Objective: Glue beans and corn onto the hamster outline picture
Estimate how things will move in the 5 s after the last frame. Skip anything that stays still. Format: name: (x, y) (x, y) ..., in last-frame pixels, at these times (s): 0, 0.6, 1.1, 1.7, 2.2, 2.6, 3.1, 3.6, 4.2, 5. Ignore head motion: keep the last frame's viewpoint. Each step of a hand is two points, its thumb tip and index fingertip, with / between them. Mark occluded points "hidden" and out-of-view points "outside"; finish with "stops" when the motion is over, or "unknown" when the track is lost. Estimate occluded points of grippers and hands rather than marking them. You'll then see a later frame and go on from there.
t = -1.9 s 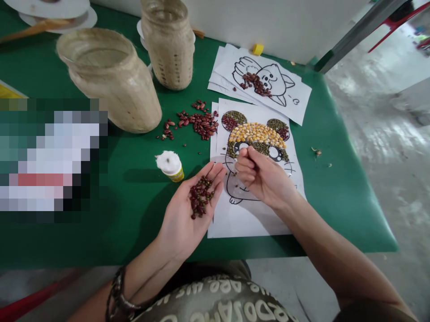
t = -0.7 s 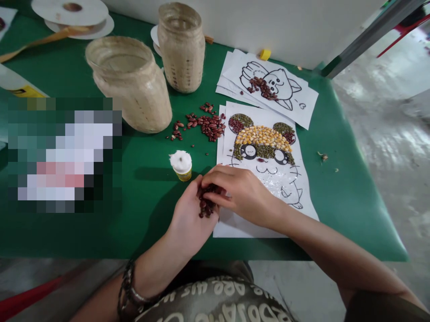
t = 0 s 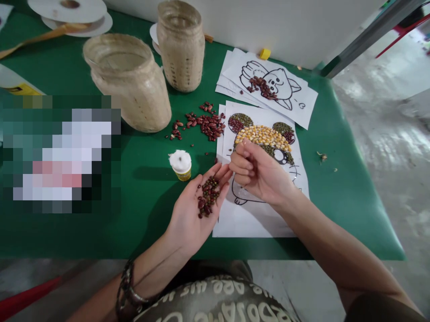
handful of mixed red and green beans: (208, 196) (206, 197) (206, 198) (206, 197) (201, 201) (204, 204) (208, 196) (203, 192) (207, 193) (203, 200)
left hand: (202, 176)/(217, 164) (204, 181)/(209, 176) (203, 180)/(208, 176) (204, 179)/(213, 165) (203, 181)/(213, 167) (204, 179)/(212, 172) (203, 178)/(215, 167) (203, 178)/(217, 168) (201, 178)/(212, 168) (201, 178)/(203, 178)
right hand: (240, 141)/(251, 159) (204, 143)/(198, 138) (198, 129)/(193, 127) (213, 115)/(199, 120) (205, 208)/(200, 208) (208, 198)/(203, 203) (241, 159)/(235, 172) (203, 213)/(202, 214) (230, 165)/(219, 176) (205, 190)/(202, 194)

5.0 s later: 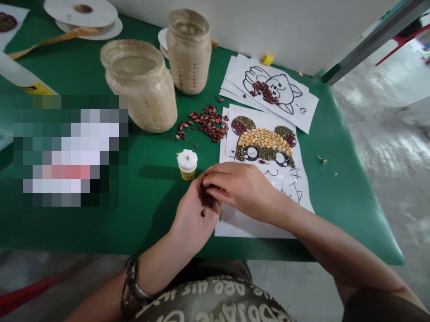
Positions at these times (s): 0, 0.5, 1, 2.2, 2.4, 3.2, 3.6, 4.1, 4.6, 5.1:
left hand: (205, 177)/(208, 177) (206, 175)/(212, 173) (206, 176)/(214, 171) (211, 181)/(216, 173) (210, 180)/(216, 171) (208, 180)/(213, 171) (210, 177)/(216, 172) (210, 177)/(216, 172) (210, 178)/(214, 173) (209, 179)/(220, 165)
right hand: (209, 189)/(206, 192) (264, 143)/(271, 153) (275, 136)/(283, 152) (268, 96)/(271, 90) (265, 85)/(267, 79) (223, 186)/(210, 187) (221, 192)/(212, 197) (224, 189)/(212, 194) (223, 183)/(216, 190) (248, 174)/(247, 173)

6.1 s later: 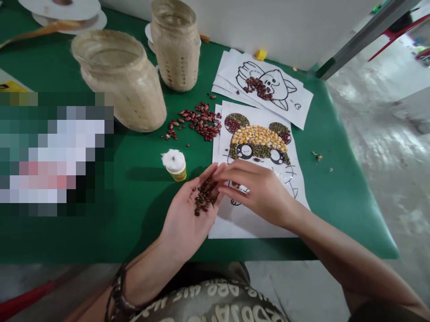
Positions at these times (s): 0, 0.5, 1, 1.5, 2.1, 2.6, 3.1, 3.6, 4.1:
left hand: (201, 179)/(214, 164) (201, 178)/(213, 164) (203, 180)/(213, 168) (202, 179)/(215, 164) (202, 180)/(206, 175) (203, 181)/(209, 176) (204, 181)/(208, 179) (203, 177)/(216, 166) (202, 176)/(216, 165)
right hand: (223, 188)/(215, 185) (218, 185)/(211, 188) (223, 188)/(219, 194) (241, 173)/(237, 176) (217, 188)/(203, 188) (216, 181)/(207, 185) (216, 184)/(212, 189) (239, 173)/(238, 175) (233, 177)/(226, 179)

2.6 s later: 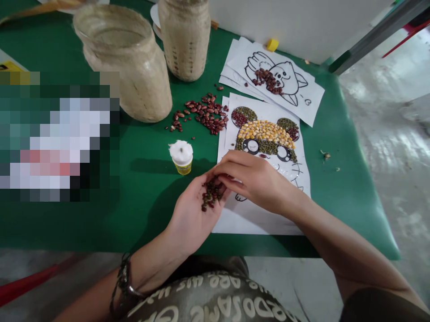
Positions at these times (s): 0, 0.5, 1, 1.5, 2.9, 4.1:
left hand: (209, 175)/(216, 170) (210, 175)/(215, 173) (209, 171)/(223, 161) (208, 171)/(223, 159) (208, 173)/(220, 162) (208, 171)/(222, 158)
right hand: (223, 176)/(213, 180) (222, 179)/(218, 184) (247, 168)/(245, 171) (241, 172)/(233, 174) (226, 185)/(221, 187) (216, 195)/(215, 197)

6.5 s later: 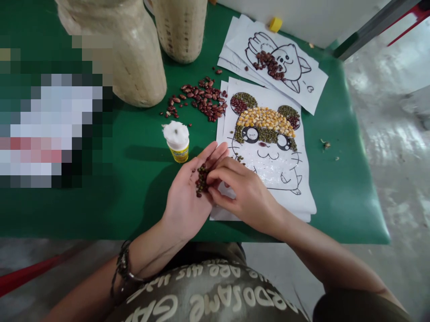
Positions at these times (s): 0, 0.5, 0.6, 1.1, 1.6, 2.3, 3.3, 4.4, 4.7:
left hand: (201, 158)/(216, 143) (203, 158)/(218, 144) (203, 158)/(218, 144) (204, 159)/(220, 145) (202, 159)/(218, 143) (203, 158)/(218, 144) (201, 162)/(214, 147) (200, 162)/(203, 158) (199, 159)/(210, 146)
right hand: (211, 188)/(207, 187) (210, 186)/(207, 187) (211, 184)/(208, 186) (210, 183)/(207, 187) (233, 168)/(228, 167) (220, 185)/(212, 183) (204, 178)/(199, 181) (205, 174)/(203, 183) (235, 158)/(229, 166)

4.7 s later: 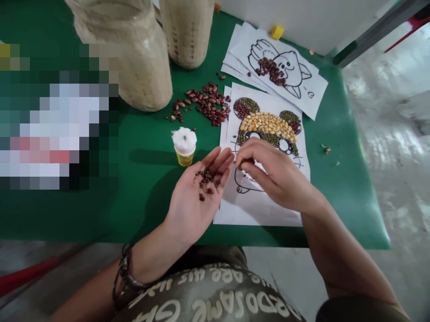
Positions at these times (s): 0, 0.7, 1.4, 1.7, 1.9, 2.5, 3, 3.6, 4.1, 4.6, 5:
right hand: (241, 162)/(235, 170) (246, 170)/(240, 172) (207, 190)/(204, 197) (259, 146)/(261, 152) (237, 168)/(228, 181) (229, 169)/(229, 178) (232, 172)/(224, 182) (220, 183)/(224, 192) (215, 186)/(215, 189) (253, 126)/(260, 143) (224, 159)/(215, 172)

